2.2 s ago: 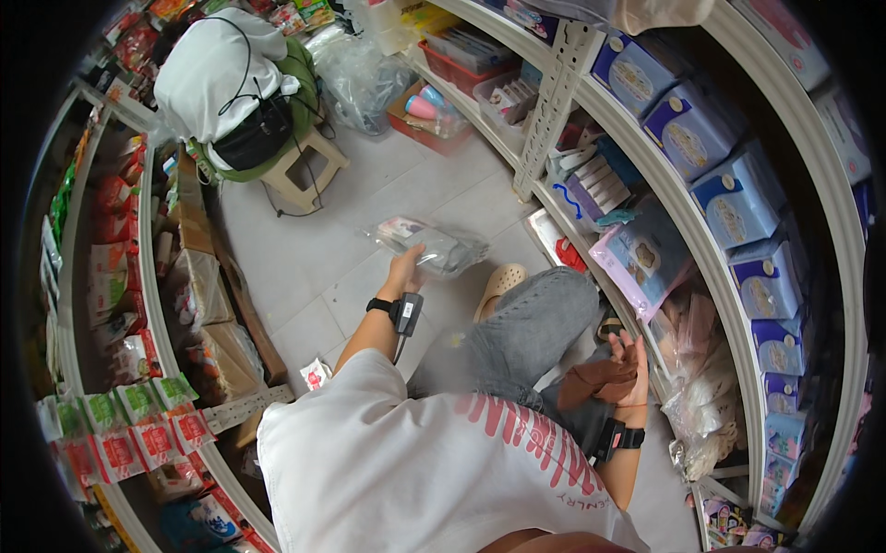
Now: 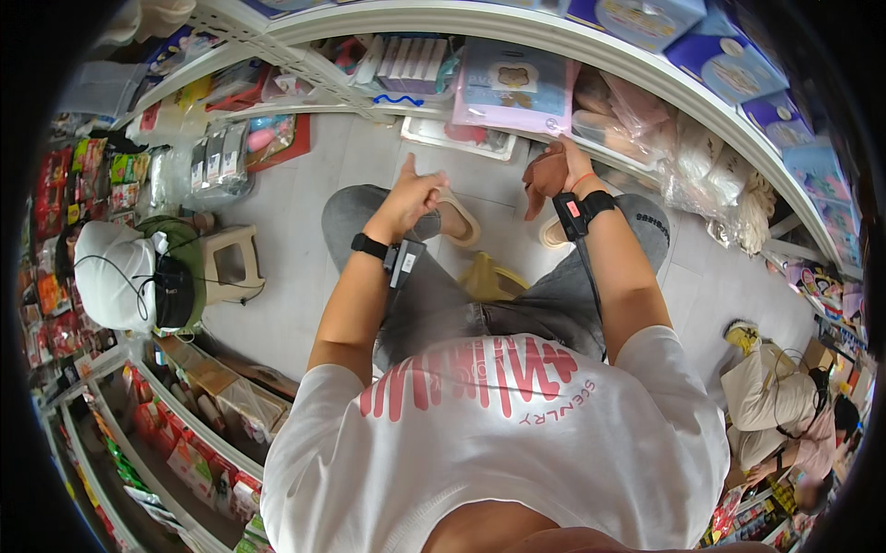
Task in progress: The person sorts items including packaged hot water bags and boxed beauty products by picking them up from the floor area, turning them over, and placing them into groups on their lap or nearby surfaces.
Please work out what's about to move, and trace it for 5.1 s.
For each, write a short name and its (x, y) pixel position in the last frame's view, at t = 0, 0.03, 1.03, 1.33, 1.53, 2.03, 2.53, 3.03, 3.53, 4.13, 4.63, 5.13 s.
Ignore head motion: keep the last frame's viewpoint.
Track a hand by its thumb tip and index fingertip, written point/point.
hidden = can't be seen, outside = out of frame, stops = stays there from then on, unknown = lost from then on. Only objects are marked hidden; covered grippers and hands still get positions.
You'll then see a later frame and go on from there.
brown cloth: (544, 180) (543, 176) (529, 245) (578, 235) (598, 221) (646, 296) (587, 197) (462, 208) (592, 206) (545, 236) (657, 251) (651, 238)
blue hot water bag in pink packaging: (516, 87) (516, 87) (497, 121) (482, 155) (499, 165) (522, 205) (520, 228) (523, 228) (524, 227) (524, 227) (533, 224) (542, 166)
left hand: (443, 180)/(411, 162) (434, 171)/(399, 158) (463, 139)/(469, 132) (430, 163)/(440, 146) (422, 196)/(433, 176) (438, 202)/(443, 179) (434, 210)/(438, 183) (425, 197)/(433, 185) (421, 198)/(425, 192) (418, 206)/(414, 170) (413, 233)/(428, 205) (394, 168)/(402, 157)
right hand: (550, 165)/(532, 158) (547, 164)/(530, 157) (530, 187)/(517, 182) (618, 179)/(570, 178) (619, 180)/(603, 177) (691, 270)/(678, 271) (540, 224)/(553, 175) (466, 249)/(428, 238) (574, 238)/(567, 184) (567, 266)/(531, 251) (655, 254)/(660, 223) (683, 207)/(681, 204)

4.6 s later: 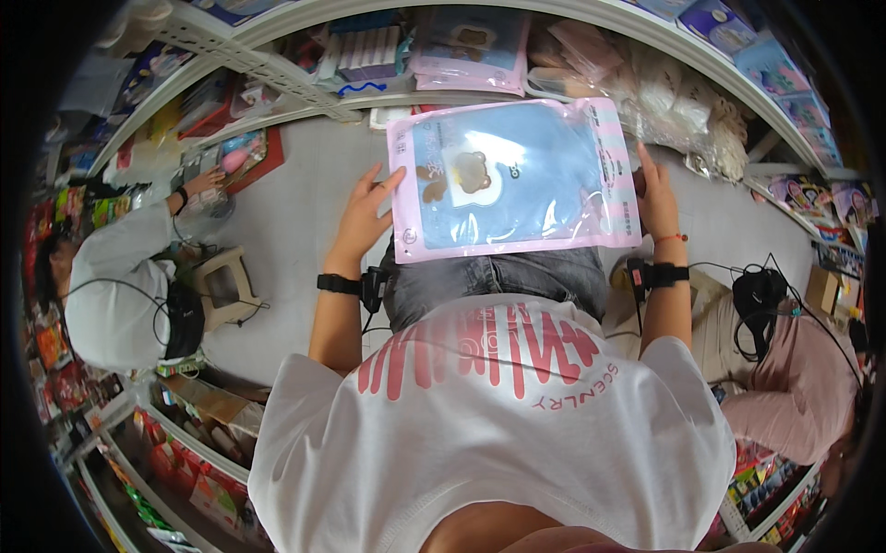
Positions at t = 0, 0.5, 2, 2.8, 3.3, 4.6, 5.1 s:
brown cloth: (640, 182) (630, 164) (481, 151) (484, 150) (478, 149) (619, 172) (616, 163)
blue hot water bag in pink packaging: (512, 178) (509, 118) (490, 165) (493, 165) (494, 163) (508, 164) (499, 160)
left hand: (396, 205)/(405, 174) (366, 136)/(372, 126) (286, 174)/(267, 175) (246, 199)/(234, 206) (345, 150)/(316, 147) (263, 165)/(260, 167) (424, 141)/(421, 131)
right hand: (639, 186)/(636, 154) (652, 127)/(650, 126) (516, 181)/(487, 177) (517, 184)/(487, 176) (503, 185)/(477, 176) (621, 157)/(618, 164) (617, 142)/(604, 140)

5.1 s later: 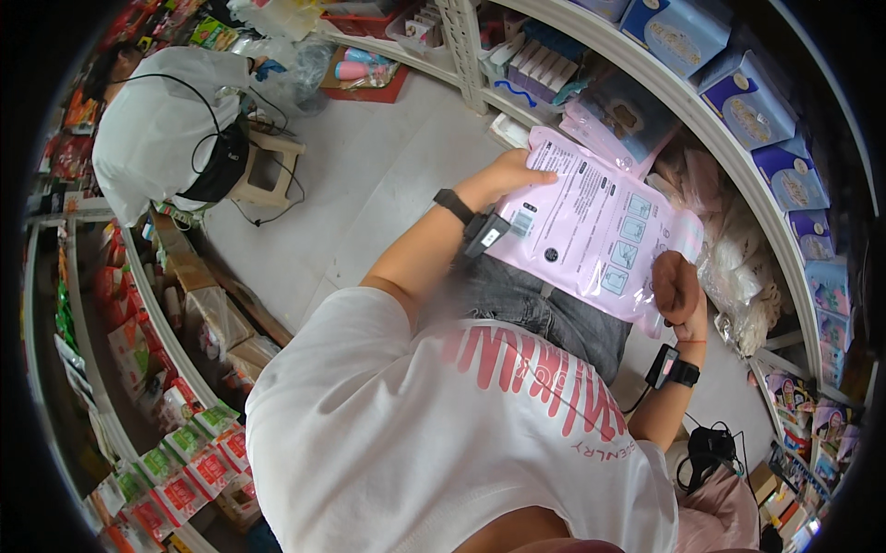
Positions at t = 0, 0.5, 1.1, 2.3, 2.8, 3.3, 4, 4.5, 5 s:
brown cloth: (674, 286) (679, 304) (669, 334) (609, 188) (640, 178) (639, 209) (668, 262) (613, 225) (515, 208)
blue hot water bag in pink packaging: (592, 228) (606, 204) (577, 276) (529, 208) (546, 209) (556, 291) stops
blue hot water bag in pink packaging: (620, 120) (620, 120) (620, 120) (620, 120) (625, 121) (623, 141) (576, 216) (571, 221) (583, 222)
left hand: (551, 174)/(549, 164) (504, 153)/(515, 133) (492, 178)/(504, 164) (489, 237)/(500, 165) (510, 234)/(526, 163) (568, 220)/(571, 186) (493, 197)/(504, 197) (489, 188)/(486, 175) (489, 217)/(495, 188)
right hand: (686, 270)/(675, 263) (702, 285)/(700, 276) (683, 309)/(678, 298) (615, 180)/(613, 184) (658, 160)/(649, 163) (664, 177)/(654, 169) (702, 226)/(694, 226) (604, 241)/(588, 195) (528, 234)/(494, 208)

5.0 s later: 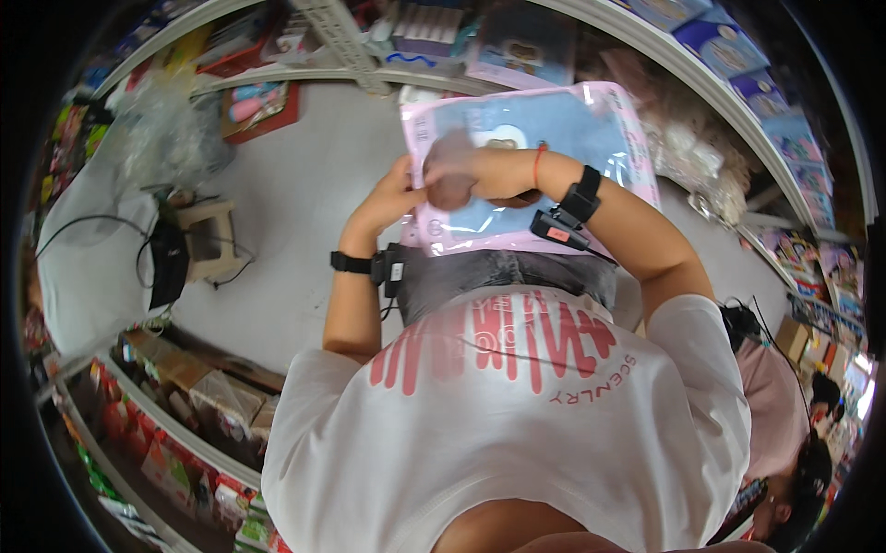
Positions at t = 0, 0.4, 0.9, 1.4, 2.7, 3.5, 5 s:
brown cloth: (457, 171) (616, 196) (648, 174) hidden (649, 131) (549, 201) (635, 222)
blue hot water bag in pink packaging: (530, 159) (530, 159) (533, 159) (547, 161) (518, 176) (531, 178) (529, 176)
left hand: (434, 190)/(430, 159) (426, 188)/(420, 158) (418, 182)/(418, 158) (422, 190)/(427, 143) (429, 173)/(410, 143) (432, 176)/(414, 143) (432, 160)/(432, 131)
right hand: (480, 192)/(436, 179) (626, 190)/(610, 187) (646, 176)/(642, 146) (646, 160)/(641, 139) (652, 110)/(651, 96) (572, 206)/(557, 210) (636, 187)/(634, 180)

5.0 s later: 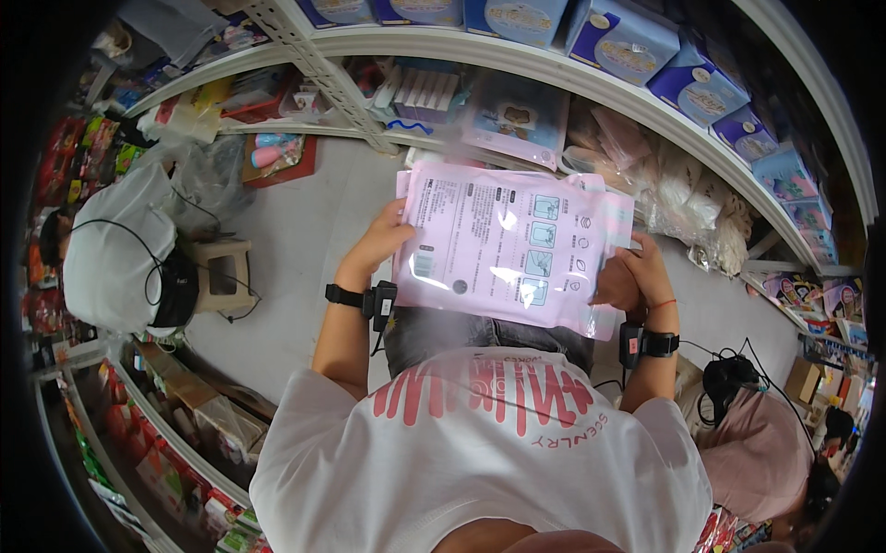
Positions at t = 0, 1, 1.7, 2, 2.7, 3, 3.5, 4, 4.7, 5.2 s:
brown cloth: (617, 285) hidden (628, 298) (612, 296) (548, 187) (544, 182) (543, 170) (597, 162) (540, 285) (615, 207)
blue hot water bag in pink packaging: (507, 246) (505, 237) (507, 233) (491, 234) (455, 230) (455, 230) (457, 230) (464, 225) (536, 312) (536, 312)
blue hot water bag in pink packaging: (515, 119) (515, 119) (515, 119) (515, 119) (515, 119) (515, 119) (515, 119) (533, 113) (507, 175) (482, 190)
left hand: (419, 231)/(421, 202) (393, 248)/(401, 240) (474, 260)/(477, 209) (508, 280)/(528, 213) (461, 286)/(481, 230) (458, 283)/(478, 234) (462, 280)/(480, 232) (476, 267)/(486, 232) (462, 204)/(472, 191) (439, 219)/(448, 208)
right hand: (618, 250)/(618, 242) (622, 246)/(621, 250) (603, 251)/(610, 224) (593, 262)/(589, 231) (542, 182)/(538, 175) (536, 178)/(533, 172) (527, 163)/(521, 160) (581, 134)/(573, 132) (509, 262)/(504, 258) (621, 169)/(607, 185)

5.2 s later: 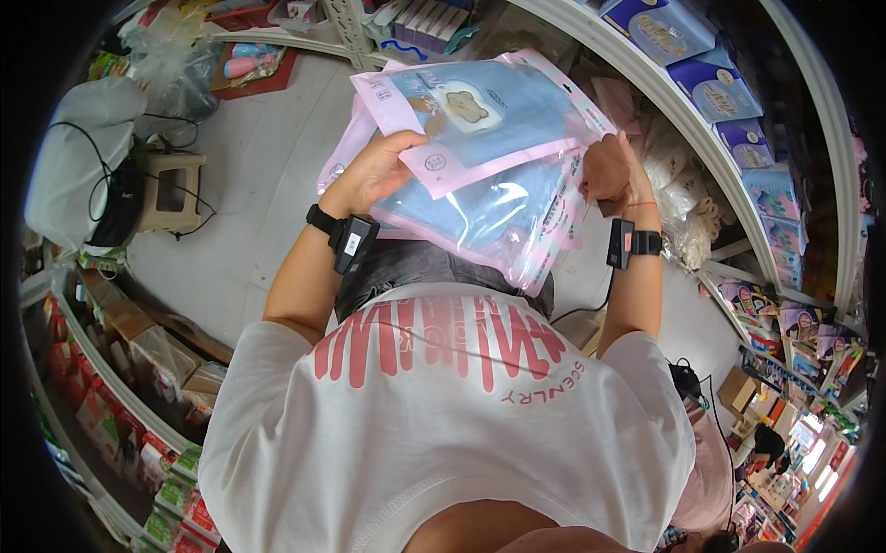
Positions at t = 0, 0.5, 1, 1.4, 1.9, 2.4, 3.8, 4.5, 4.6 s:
brown cloth: (605, 171) (615, 246) (662, 201) (490, 143) (556, 177) (609, 202) (609, 226) (450, 182) (464, 203)
blue hot water bag in pink packaging: (482, 116) (488, 128) (488, 154) (484, 152) (483, 148) (496, 149) (497, 169) stops
left hand: (428, 135)/(438, 128) (389, 127)/(393, 117) (388, 159)/(386, 133) (391, 162)/(390, 141) (393, 163)/(389, 141) (370, 175)/(369, 133) (411, 134)/(405, 110) stops
right hand: (620, 138)/(602, 149) (610, 198)/(606, 192) (703, 181)/(696, 179) (441, 187)/(422, 142) (578, 176)/(570, 171) (615, 179)/(618, 151) (627, 179)/(629, 180) (456, 204)/(435, 197) (480, 214)/(461, 216)

